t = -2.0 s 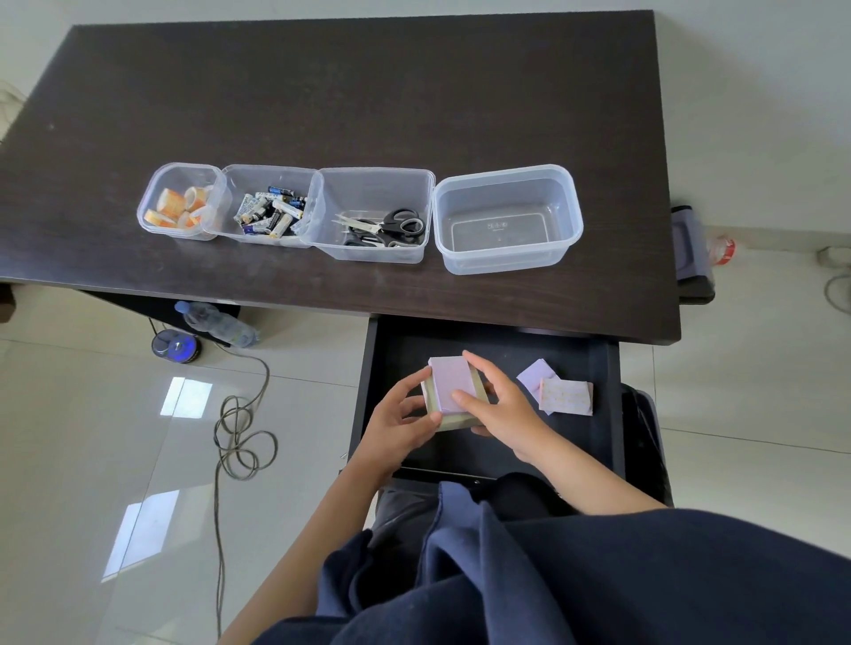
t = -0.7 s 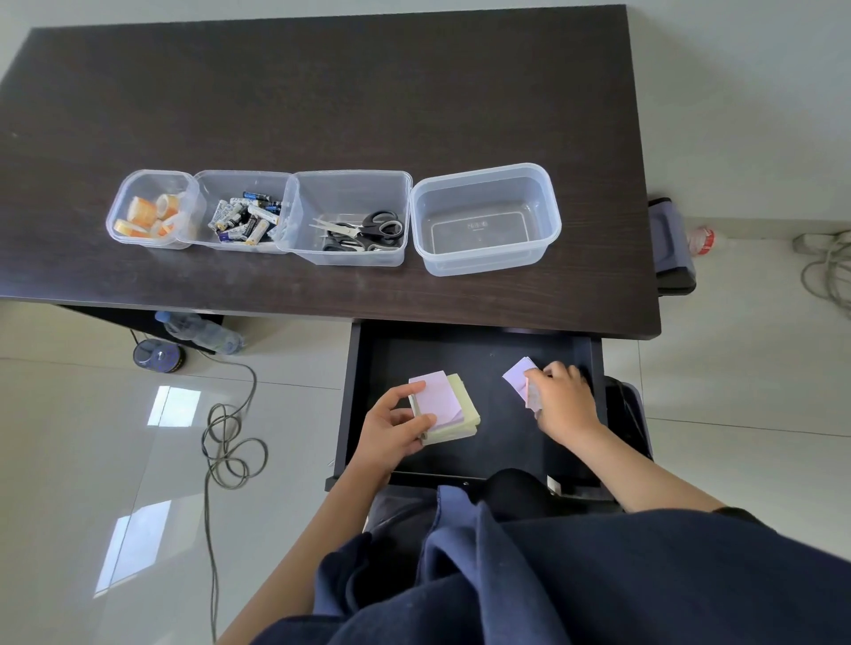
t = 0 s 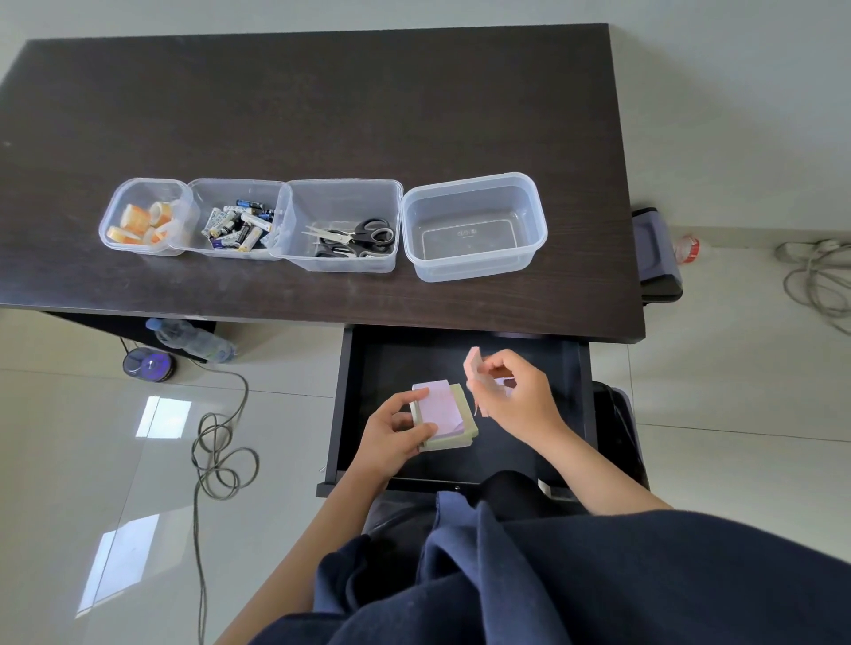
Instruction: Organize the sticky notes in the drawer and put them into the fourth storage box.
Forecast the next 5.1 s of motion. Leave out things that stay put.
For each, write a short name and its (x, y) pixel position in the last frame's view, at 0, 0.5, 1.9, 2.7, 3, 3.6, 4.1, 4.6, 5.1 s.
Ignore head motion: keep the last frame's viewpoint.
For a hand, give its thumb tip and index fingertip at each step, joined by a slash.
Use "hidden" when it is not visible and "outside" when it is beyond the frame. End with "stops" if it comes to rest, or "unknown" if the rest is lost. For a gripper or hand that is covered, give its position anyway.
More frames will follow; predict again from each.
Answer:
stack of yellow and lilac sticky notes: (443, 415) (443, 423) (432, 433) (429, 441) (427, 447) (430, 446) (426, 446) (418, 433) (419, 430)
pink sticky note pad: (475, 372) (452, 387) (426, 407) (423, 418) (424, 424) (426, 423) (419, 423) (398, 414) (392, 407)
lilac sticky note pad: (508, 382) (508, 382) (508, 382) (517, 385) (512, 386) (485, 382) (450, 392) (414, 397) (420, 400)
left hand: (436, 427)/(430, 396) (437, 426)/(432, 394) (420, 419)/(410, 381) (421, 435)/(407, 398) (420, 439)/(407, 403) (423, 436)/(412, 400) (419, 435)/(408, 400) (420, 425)/(405, 386) (411, 423)/(394, 385)
right hand: (469, 370)/(480, 379) (470, 372)/(468, 367) (438, 414)/(443, 396) (514, 411)/(527, 384) (514, 407)/(518, 373) (482, 391)/(497, 396) (462, 383)/(460, 372) (418, 394)/(437, 409) (431, 399)/(439, 377)

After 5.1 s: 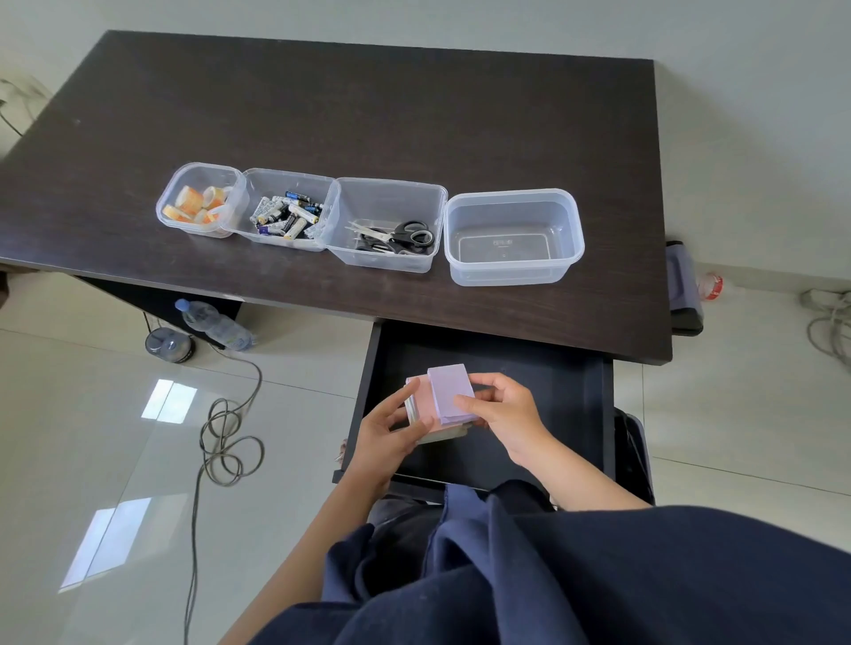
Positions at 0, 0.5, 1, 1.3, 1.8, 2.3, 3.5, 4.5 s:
stack of yellow and lilac sticky notes: (440, 427) (449, 428) (467, 413) (476, 377) (516, 234) (489, 258) (483, 257) (477, 263)
lilac sticky note pad: (452, 392) (451, 398) (463, 387) (471, 352) (504, 200) (470, 229) stops
left hand: (434, 419)/(421, 381) (437, 417)/(430, 377) (448, 401)/(446, 362) (451, 367)/(454, 325) (461, 252)/(441, 217) stops
right hand: (456, 397)/(463, 378) (444, 403)/(460, 392) (454, 396)/(466, 349) (460, 361)/(472, 323) (491, 212)/(518, 173) (459, 235)/(486, 215) (456, 241)/(502, 228) (471, 221)/(497, 238)

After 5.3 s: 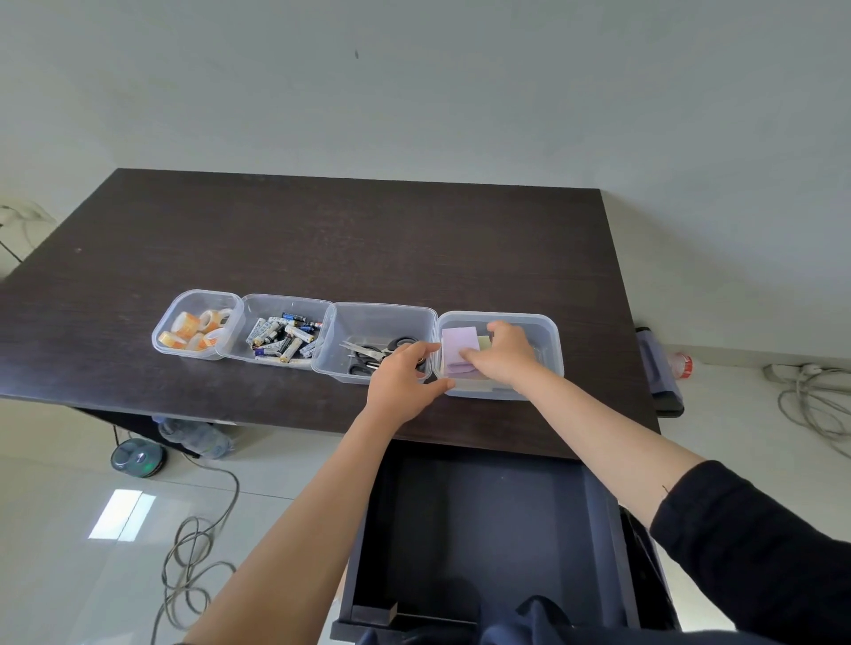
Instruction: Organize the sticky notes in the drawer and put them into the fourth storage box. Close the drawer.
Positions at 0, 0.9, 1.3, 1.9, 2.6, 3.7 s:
black desk drawer: (488, 535) (488, 535) (488, 535) (493, 528) (492, 495) hidden
left hand: (453, 378)/(437, 340) (454, 383)/(431, 341) (437, 508)/(421, 458) outside/(357, 604) (374, 559)/(352, 523) (395, 449)/(365, 413)
right hand: (460, 350)/(486, 329) (466, 343)/(487, 320) (497, 430)/(506, 402) outside (462, 570)/(536, 575) (470, 451)/(483, 453)

